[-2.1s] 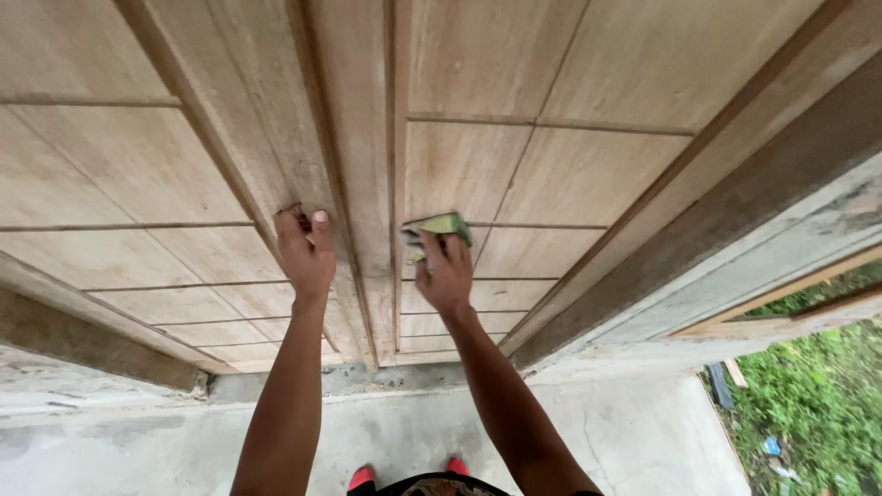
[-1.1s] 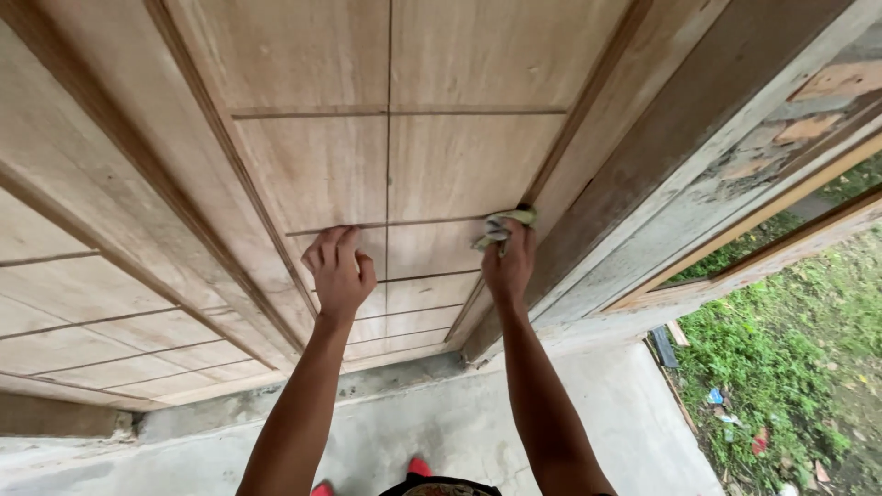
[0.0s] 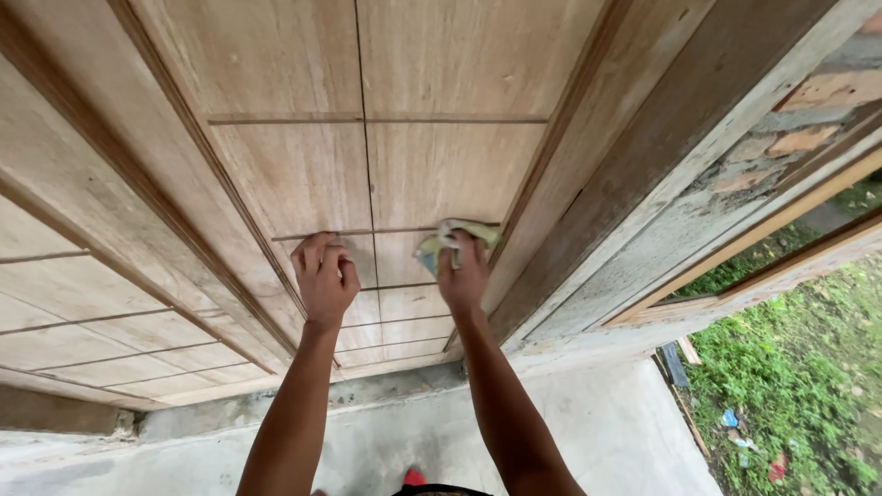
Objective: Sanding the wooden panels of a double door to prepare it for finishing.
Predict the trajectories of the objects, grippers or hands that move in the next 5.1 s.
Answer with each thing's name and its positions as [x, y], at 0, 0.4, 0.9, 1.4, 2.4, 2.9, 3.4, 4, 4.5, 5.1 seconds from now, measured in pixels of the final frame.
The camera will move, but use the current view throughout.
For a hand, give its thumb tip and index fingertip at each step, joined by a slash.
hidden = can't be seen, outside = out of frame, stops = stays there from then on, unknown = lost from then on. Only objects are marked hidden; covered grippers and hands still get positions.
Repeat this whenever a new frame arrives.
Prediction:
green patterned cloth: [455, 240] [514, 228] [509, 246] [498, 272] [559, 204] [537, 229] [508, 288] [470, 259] [422, 257] [301, 261]
left hand: [340, 258]/[343, 253] [339, 258]/[344, 257] [343, 257]/[346, 259] [344, 260]/[349, 261] [343, 261]/[348, 261] [344, 259]/[349, 259] [343, 260]/[347, 261] [340, 264]/[344, 262] [341, 272]/[344, 267] [240, 286]/[193, 276]
right hand: [448, 247]/[457, 230] [518, 232]/[523, 221] [504, 252]/[509, 236] [487, 277]/[495, 264] [549, 233]/[556, 207] [515, 253]/[535, 227] [499, 315]/[500, 288] [477, 264]/[490, 241] [413, 260]/[429, 238] [293, 270]/[277, 252]

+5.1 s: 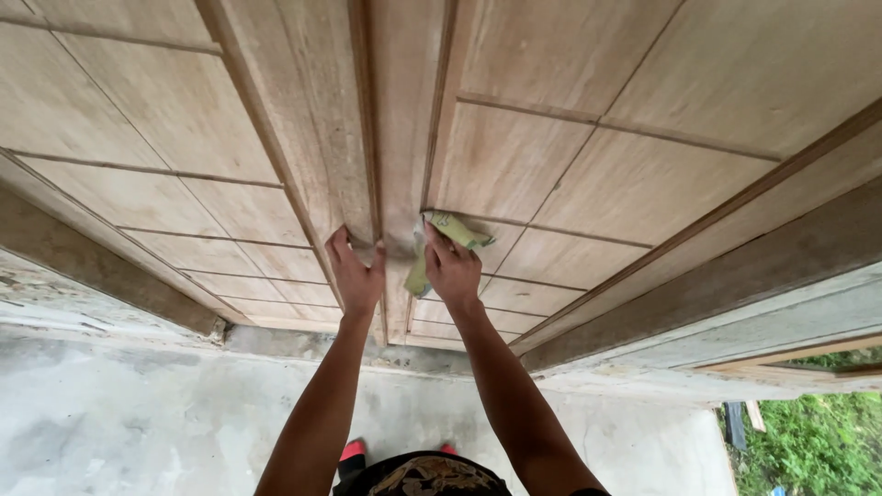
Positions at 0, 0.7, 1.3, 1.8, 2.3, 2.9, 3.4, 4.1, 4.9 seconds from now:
green patterned cloth: [444, 234] [419, 238] [420, 259] [429, 265] [425, 244] [431, 267] [445, 275] [558, 298] [428, 276]
left hand: [381, 243]/[343, 222] [354, 240]/[351, 231] [339, 241]/[341, 233] [334, 243]/[336, 234] [325, 241]/[333, 233] [323, 240]/[332, 235] [332, 239]/[337, 233] [356, 248]/[338, 245] [431, 297]/[413, 278]
right hand: [432, 240]/[426, 220] [377, 238]/[382, 222] [377, 260]/[384, 245] [396, 254]/[406, 243] [368, 236]/[374, 227] [393, 267]/[389, 252] [411, 270]/[415, 261] [564, 298]/[565, 284] [438, 283]/[439, 277]

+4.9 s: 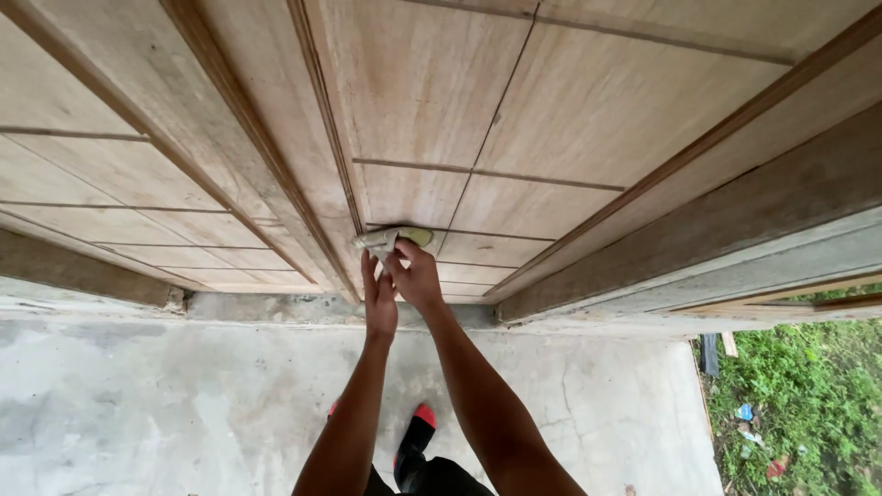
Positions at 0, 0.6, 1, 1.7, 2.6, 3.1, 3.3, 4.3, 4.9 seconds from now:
green patterned cloth: [391, 241] [433, 247] [417, 248] [431, 249] [448, 377] stops
left hand: [384, 271]/[365, 250] [465, 241]/[454, 248] [430, 247]/[426, 243] [462, 277]/[464, 268] [466, 278]/[452, 251] [482, 313]/[467, 293] [468, 341]/[457, 321] [461, 390]/[454, 363] [418, 288]/[419, 268]
right hand: [391, 255]/[392, 248] [549, 263]/[559, 243] [572, 275]/[582, 248] [573, 277]/[582, 246] [552, 281]/[574, 254] [567, 300]/[543, 286] [557, 317]/[533, 304] [570, 358]/[545, 339] [547, 264]/[520, 240]

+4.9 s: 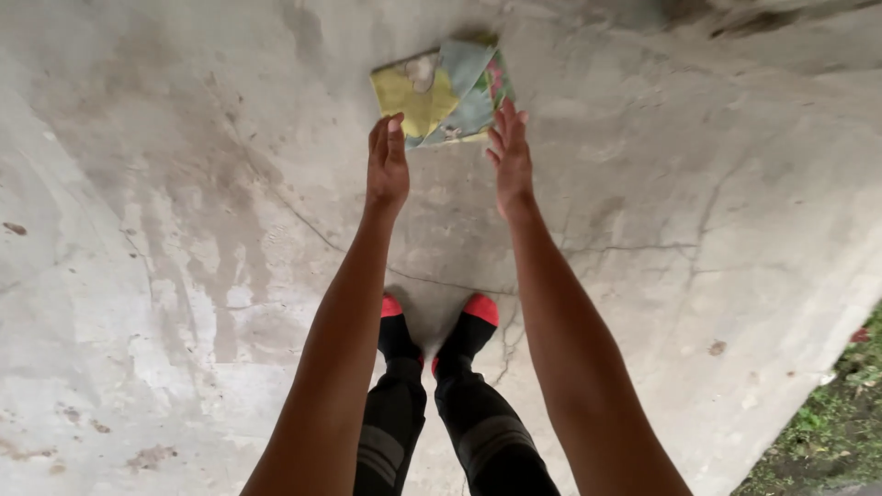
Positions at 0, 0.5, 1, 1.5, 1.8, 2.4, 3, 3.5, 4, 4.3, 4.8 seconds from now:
green patterned cloth: [444, 94] [424, 78] [406, 100] [428, 149] [452, 158] [445, 179] [450, 167] [482, 127] [551, 93] [508, 68] [500, 60]
left hand: [389, 122]/[398, 112] [386, 104]/[386, 92] [406, 130]/[414, 118] [427, 186]/[441, 174] [406, 156]/[408, 140] [441, 167]/[439, 173] [446, 128]/[455, 136] [473, 96]/[468, 93] [414, 57]/[417, 26] [405, 55]/[414, 25] [415, 59]/[421, 41]
right hand: [526, 116]/[508, 99] [459, 89]/[447, 98] [427, 111]/[412, 116] [450, 160]/[437, 155] [469, 162]/[454, 144] [453, 172]/[444, 160] [471, 142]/[467, 135] [491, 117]/[489, 118] [539, 97]/[555, 101] [497, 75]/[505, 70] [506, 76]/[504, 40]

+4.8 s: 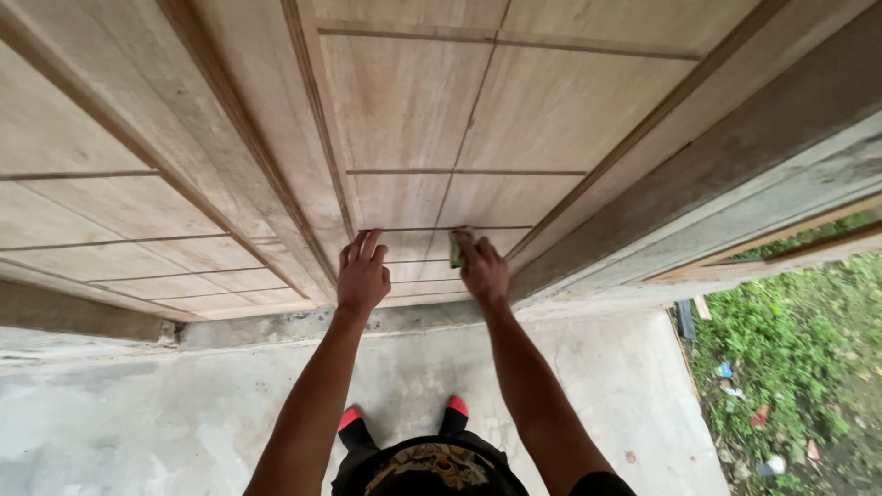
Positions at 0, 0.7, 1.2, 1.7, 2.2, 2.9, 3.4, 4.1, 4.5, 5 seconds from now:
green patterned cloth: [460, 245] [433, 242] [510, 244] [427, 263] [512, 268] [491, 250] [420, 255] [455, 256] [391, 289] [446, 260]
left hand: [382, 267]/[384, 250] [369, 272]/[372, 261] [367, 270]/[369, 263] [373, 271]/[372, 267] [373, 271]/[374, 266] [371, 270]/[371, 266] [370, 270]/[371, 265] [378, 278]/[375, 255] [409, 298]/[390, 283] [454, 261]/[421, 267]
right hand: [470, 256]/[459, 231] [421, 240]/[436, 232] [499, 239]/[524, 235] [430, 272]/[431, 257] [523, 277]/[536, 271] [483, 247]/[494, 239] [408, 257]/[416, 248] [444, 264]/[448, 253] [404, 299]/[393, 281] [500, 268]/[492, 248]

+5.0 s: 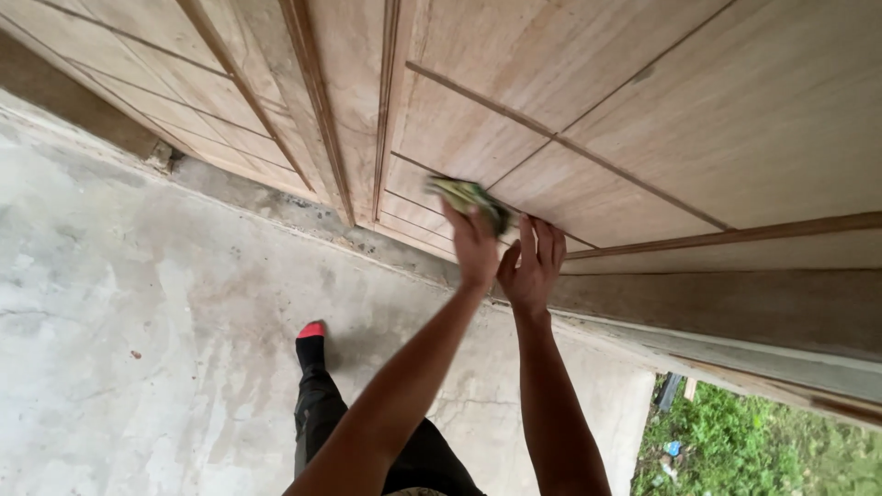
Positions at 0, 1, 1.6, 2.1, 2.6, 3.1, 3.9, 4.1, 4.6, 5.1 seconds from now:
green patterned cloth: [469, 201] [481, 226] [414, 146] [387, 193] [378, 128] [377, 162] [352, 156] [361, 126] [369, 173] [327, 137]
left hand: [477, 207]/[439, 194] [470, 221]/[467, 209] [414, 164]/[396, 137] [380, 192]/[371, 184] [380, 142]/[359, 127] [382, 167]/[372, 162] [356, 160]/[325, 154] [365, 134]/[329, 125] [376, 170]/[361, 167] [336, 150]/[315, 139]
right hand: [519, 241]/[524, 217] [515, 240]/[523, 212] [519, 240]/[533, 214] [525, 237]/[540, 212] [529, 239]/[545, 217] [530, 235]/[545, 211] [535, 233]/[551, 210] stops

